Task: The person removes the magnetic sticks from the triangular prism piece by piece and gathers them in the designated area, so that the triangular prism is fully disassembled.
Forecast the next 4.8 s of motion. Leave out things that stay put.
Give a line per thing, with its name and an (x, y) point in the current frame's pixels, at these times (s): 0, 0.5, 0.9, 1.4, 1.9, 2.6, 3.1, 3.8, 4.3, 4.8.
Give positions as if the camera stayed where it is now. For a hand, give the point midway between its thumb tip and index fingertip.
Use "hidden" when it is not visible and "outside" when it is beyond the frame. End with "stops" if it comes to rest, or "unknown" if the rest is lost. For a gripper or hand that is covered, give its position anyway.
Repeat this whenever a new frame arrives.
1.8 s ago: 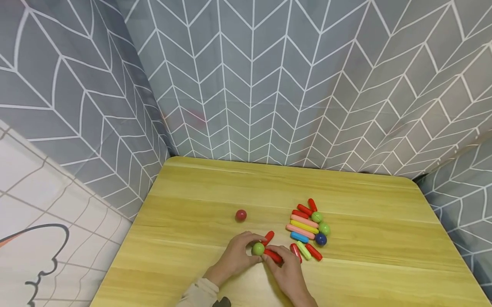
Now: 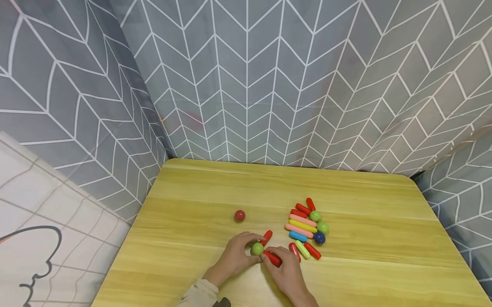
red magnetic stick: (272, 258) (276, 255) (284, 255) (284, 255) (286, 254) (288, 254) (290, 253) (292, 252) hidden hidden
right hand: (259, 256) (266, 251) (275, 249) (275, 252) (278, 252) (281, 251) (283, 251) (283, 249) (273, 249) (265, 249)

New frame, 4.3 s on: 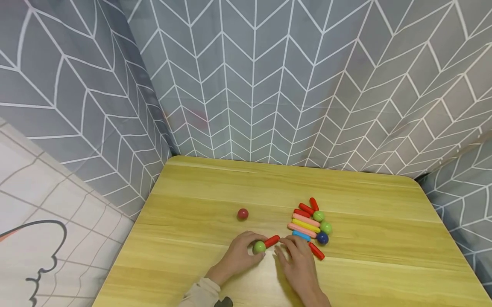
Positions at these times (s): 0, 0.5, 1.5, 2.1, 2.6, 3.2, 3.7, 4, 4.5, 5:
green magnetic ball: (259, 247) (259, 249) (259, 249) (259, 249) (258, 248) (259, 248) (264, 244) (270, 236) (282, 224) (282, 223)
red magnetic stick: (271, 241) (271, 244) (271, 248) (271, 252) (271, 254) (273, 255) (281, 256) (284, 257) (286, 257) (290, 258)
left hand: (264, 249) (264, 251) (263, 251) (264, 252) (265, 251) (266, 251) (269, 247) (275, 238) (285, 225) (285, 223)
right hand: (276, 248) (268, 248) (264, 249) (263, 254) (263, 255) (264, 255) (273, 255) (275, 255) (278, 256) (282, 256)

